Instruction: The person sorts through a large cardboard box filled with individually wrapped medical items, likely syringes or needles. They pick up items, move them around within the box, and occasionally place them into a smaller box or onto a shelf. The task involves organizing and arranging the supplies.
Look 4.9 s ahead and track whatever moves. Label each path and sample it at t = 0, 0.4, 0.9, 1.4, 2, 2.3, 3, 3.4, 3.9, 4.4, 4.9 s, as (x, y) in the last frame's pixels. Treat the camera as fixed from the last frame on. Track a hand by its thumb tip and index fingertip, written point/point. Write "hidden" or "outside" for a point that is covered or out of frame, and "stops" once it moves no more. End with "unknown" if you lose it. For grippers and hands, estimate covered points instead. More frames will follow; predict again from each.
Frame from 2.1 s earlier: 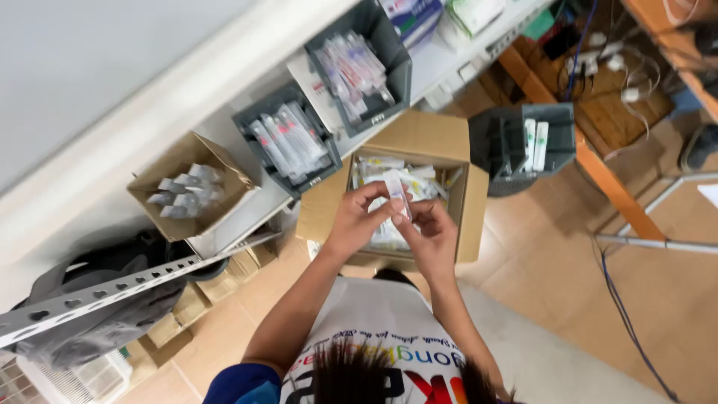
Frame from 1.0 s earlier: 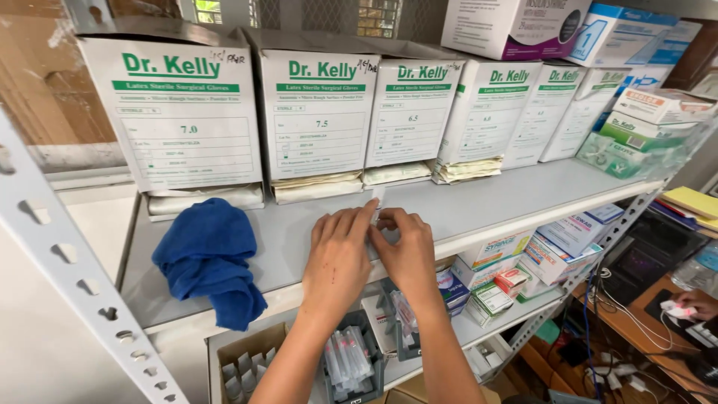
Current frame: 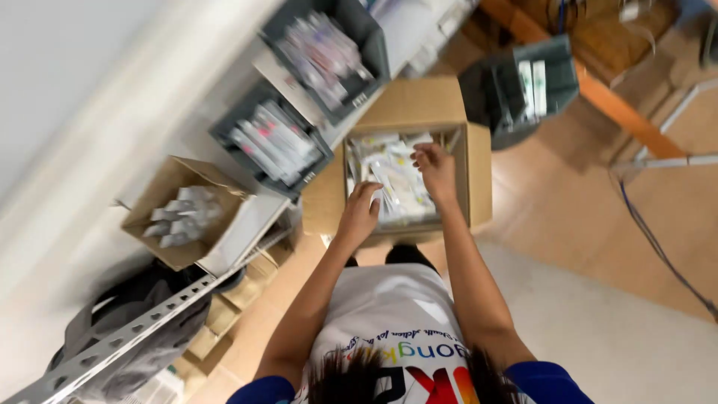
left hand: (377, 200)/(380, 186) (367, 225)/(359, 217) (366, 213)/(355, 207) (369, 212)/(357, 204) (363, 221)/(360, 214) (377, 222)/(378, 213) (346, 212)/(334, 194) (348, 203)/(348, 192) (333, 204)/(332, 196) (354, 162)/(341, 138) (385, 204)/(375, 182)
right hand: (420, 153)/(415, 148) (407, 227)/(406, 223) (423, 224)/(419, 212) (412, 213)/(411, 201) (415, 211)/(416, 209) (423, 210)/(424, 201) (348, 191)/(347, 182) (353, 192)/(355, 188) (393, 226)/(396, 222) (409, 204)/(404, 202) (411, 203)/(407, 204)

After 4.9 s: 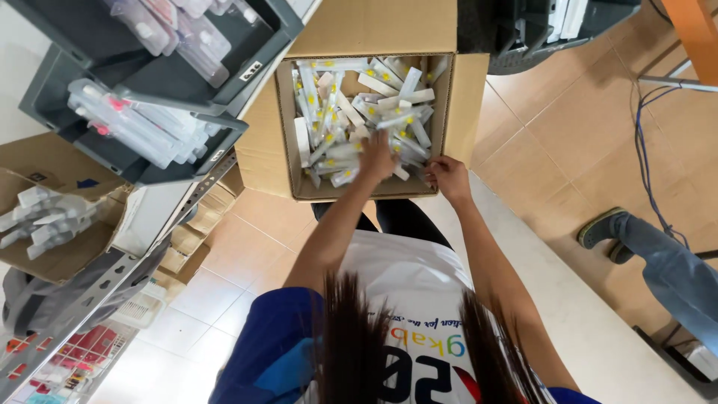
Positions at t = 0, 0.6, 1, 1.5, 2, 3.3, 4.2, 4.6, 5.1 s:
wrapped needle packet with yellow cap: hidden hidden hidden hidden hidden hidden (382, 150) (391, 153) (398, 147)
left hand: (397, 155)/(385, 125) (402, 176)/(398, 159) (389, 175)/(387, 165) (368, 122)/(374, 114) (324, 138)/(327, 125) (345, 120)/(356, 94) (379, 159)/(384, 148) (380, 148)/(381, 145) (334, 144)/(323, 116)
right hand: (433, 163)/(428, 162) (436, 159)/(431, 158) (434, 158)/(429, 158) (435, 162)/(430, 163) (427, 164)/(422, 165) (429, 166)/(424, 166) (428, 161)/(422, 161) (408, 155)/(401, 161) (412, 171)/(415, 153)

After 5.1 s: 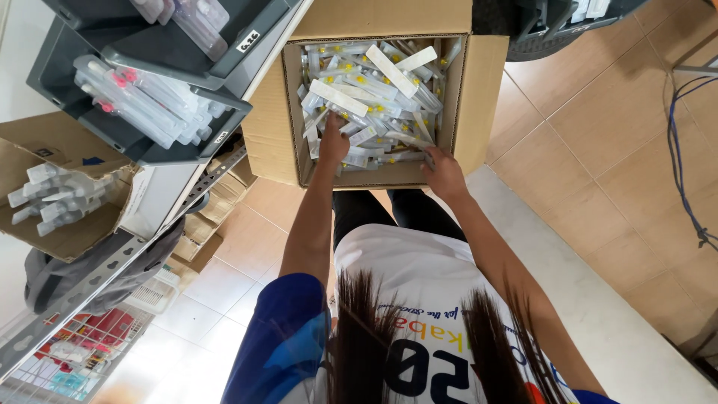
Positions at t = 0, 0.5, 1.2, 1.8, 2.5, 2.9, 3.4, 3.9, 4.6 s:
wrapped needle packet with yellow cap: hidden hidden hidden (380, 141) (380, 152) (383, 155) (316, 79) hidden hidden
left hand: (343, 134)/(333, 105) (355, 142)/(355, 124) (334, 164)/(322, 138) (365, 142)/(365, 134) (340, 139)/(353, 147) (348, 150)/(349, 167) (322, 109)/(307, 84) (375, 143)/(370, 125) (353, 92)/(334, 72)
right hand: (422, 165)/(426, 146) (421, 166)/(423, 151) (417, 169)/(416, 158) (409, 151)/(406, 141) (424, 154)/(418, 162) (421, 147)/(423, 165) (431, 162)/(435, 172) (427, 166)/(424, 166) (430, 170)/(429, 170)

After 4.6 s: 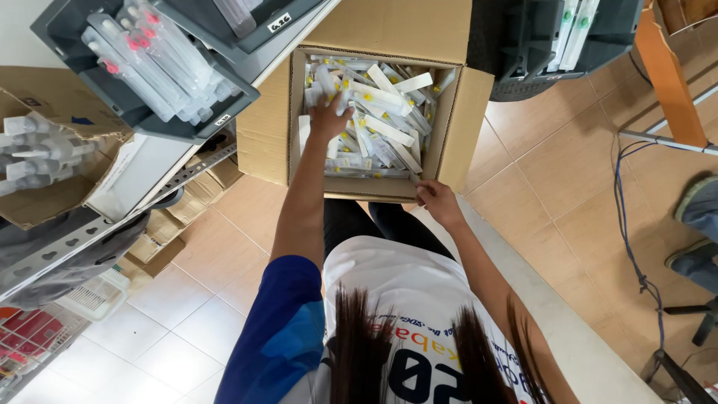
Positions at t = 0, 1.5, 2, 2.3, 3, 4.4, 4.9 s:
left hand: (353, 108)/(338, 88) (355, 102)/(360, 91) (339, 79)/(339, 74) (338, 79)/(339, 66) (343, 94)/(334, 68) (332, 187)/(335, 175) (349, 137)/(325, 118)
right hand: (419, 188)/(417, 189) (404, 175)/(401, 174) (379, 153)/(377, 153) (378, 154)/(376, 156) (387, 169)/(384, 167) (407, 143)/(410, 131) (400, 188)/(399, 181)

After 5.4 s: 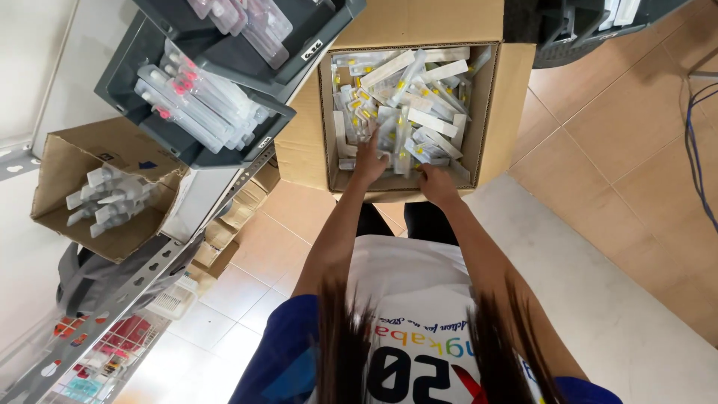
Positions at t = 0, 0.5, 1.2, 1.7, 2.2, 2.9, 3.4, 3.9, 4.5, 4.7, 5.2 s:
left hand: (388, 156)/(376, 125) (369, 158)/(370, 139) (364, 155)/(363, 125) (363, 122)/(330, 100) (413, 126)/(438, 105) (349, 149)/(353, 143) (377, 166)/(385, 153) (361, 128)/(364, 119) (360, 128)/(366, 100) (361, 155)/(371, 139) (357, 148)/(357, 144)
right hand: (420, 177)/(418, 169) (422, 173)/(419, 166) (418, 174)/(416, 167) (418, 174)/(417, 168) (418, 174)/(415, 167) (414, 163)/(412, 157) (417, 177)/(412, 161) (414, 180)/(407, 165) (399, 166)/(399, 150) (381, 164)/(396, 148) (394, 156)/(394, 156)

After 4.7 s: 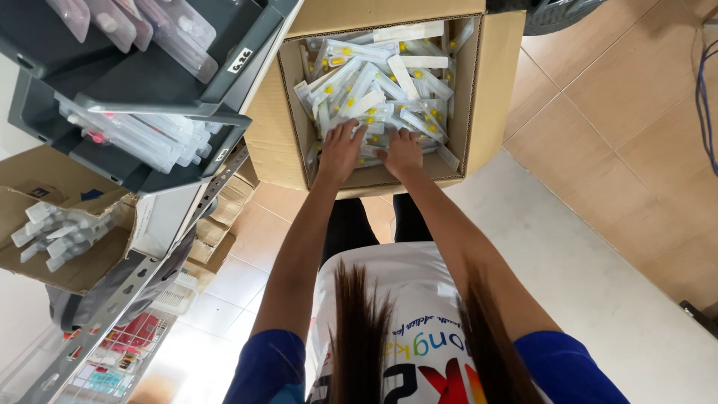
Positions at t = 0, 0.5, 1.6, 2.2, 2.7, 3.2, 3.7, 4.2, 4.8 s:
left hand: (355, 143)/(364, 125) (349, 135)/(349, 131) (347, 138)/(329, 108) (373, 123)/(373, 104) (398, 97)/(411, 74) (373, 103)/(377, 92) (367, 111)/(375, 95) (375, 127)/(382, 96) (296, 132)/(293, 109)
right hand: (377, 151)/(392, 133) (391, 142)/(391, 141) (408, 112)/(435, 74) (359, 143)/(366, 119) (413, 108)/(413, 83) (402, 90)/(404, 84) (406, 89)/(410, 86) (423, 90)/(424, 89) (201, 48)/(201, 33)

